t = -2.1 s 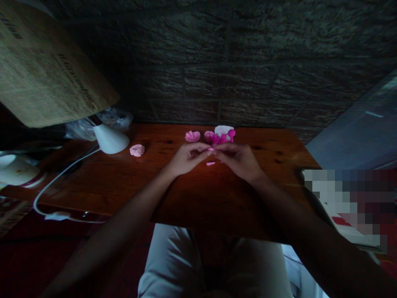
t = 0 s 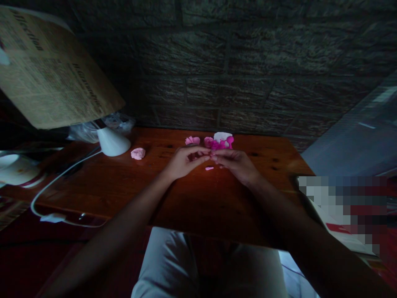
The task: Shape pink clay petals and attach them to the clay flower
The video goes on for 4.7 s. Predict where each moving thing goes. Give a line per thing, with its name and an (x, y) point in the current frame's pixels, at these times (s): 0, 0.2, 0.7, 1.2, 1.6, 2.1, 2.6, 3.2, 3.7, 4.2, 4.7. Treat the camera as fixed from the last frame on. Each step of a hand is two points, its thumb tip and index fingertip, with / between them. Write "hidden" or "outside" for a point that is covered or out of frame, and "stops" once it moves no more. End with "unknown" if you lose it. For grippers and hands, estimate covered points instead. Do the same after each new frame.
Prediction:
small pink clay petal: (210, 155) (211, 156) (211, 156) (212, 159) (196, 160) (198, 160) (196, 160) hidden hidden (196, 159) (196, 159)
small pink clay petal: (209, 168) (209, 168) (209, 168) (209, 168) (209, 168) (209, 168) (209, 168) (210, 168) (206, 148) stops
left hand: (209, 158)/(211, 153) (211, 161)/(214, 157) (210, 158)/(212, 158) (209, 160)/(210, 161) (196, 148)/(197, 150) (199, 160)/(202, 162) (197, 160)/(199, 161) (213, 169)/(213, 169) (207, 152)/(211, 143) (204, 147)/(204, 148) (204, 146)/(204, 148)

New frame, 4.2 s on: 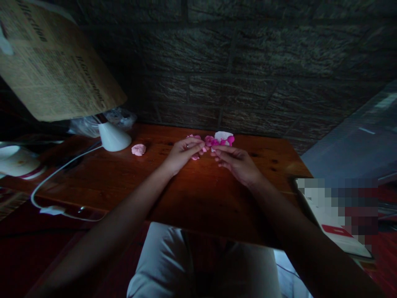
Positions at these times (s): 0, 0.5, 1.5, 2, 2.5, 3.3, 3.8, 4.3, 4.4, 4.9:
small pink clay petal: (204, 149) (205, 149) (207, 145) (208, 146) (207, 145) (207, 145) (207, 146) (207, 147) (208, 147) (214, 160)
left hand: (205, 145)/(205, 147) (205, 145)/(205, 146) (206, 147)/(208, 145) (206, 149)/(208, 147) (207, 148)/(208, 145) (207, 147)/(208, 145) (206, 148)/(207, 146) (208, 151)/(208, 146) (207, 152)/(207, 147) (213, 164)/(216, 160)
right hand: (215, 153)/(212, 148) (214, 154)/(212, 149) (212, 157)/(210, 153) (212, 156)/(211, 152) (211, 158)/(209, 152) (214, 151)/(211, 153) (213, 152)/(211, 157) (213, 154)/(210, 152) (213, 154)/(210, 152) (211, 156)/(210, 159)

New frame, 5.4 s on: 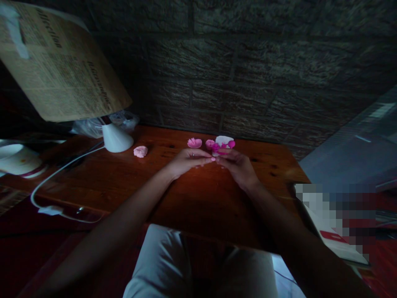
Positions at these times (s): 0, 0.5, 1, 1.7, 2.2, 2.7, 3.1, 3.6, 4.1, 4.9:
right hand: (214, 159)/(216, 154) (214, 159)/(221, 158) (214, 159)/(217, 157) (216, 158)/(225, 157) (214, 160)/(212, 158) (213, 161)/(219, 162) (213, 161)/(222, 164) (214, 161)/(214, 159) (213, 165)/(212, 159) (213, 163)/(219, 159)

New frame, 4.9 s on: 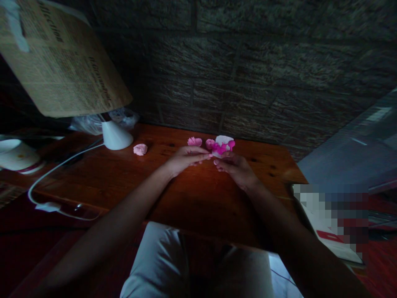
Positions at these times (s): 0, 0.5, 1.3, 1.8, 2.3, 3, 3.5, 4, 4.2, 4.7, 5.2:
right hand: (213, 162)/(218, 159) (212, 164)/(213, 160) (212, 165)/(209, 162) (212, 164)/(214, 158) (212, 162)/(221, 161) (214, 161)/(211, 158) (211, 165)/(210, 162) (214, 161)/(215, 155) (214, 161)/(214, 155) stops

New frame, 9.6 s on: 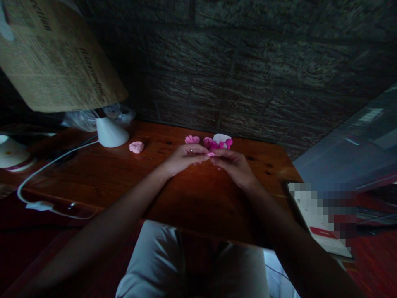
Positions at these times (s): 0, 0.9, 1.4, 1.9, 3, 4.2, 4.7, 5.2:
small pink clay petal: (211, 155) (212, 156) (212, 154) (209, 164) (208, 171) stops
left hand: (211, 159)/(210, 157) (212, 160)/(212, 156) (211, 159)/(212, 156) (211, 166)/(213, 165) (209, 162)/(208, 158) (211, 162)/(211, 158) (209, 158)/(209, 153) (209, 158)/(208, 156)
right hand: (211, 160)/(210, 153) (215, 154)/(212, 155) (217, 152)/(213, 155) (219, 151)/(218, 155) (208, 161)/(207, 159) (210, 160)/(209, 160) (214, 154)/(210, 154) (211, 158)/(208, 158)

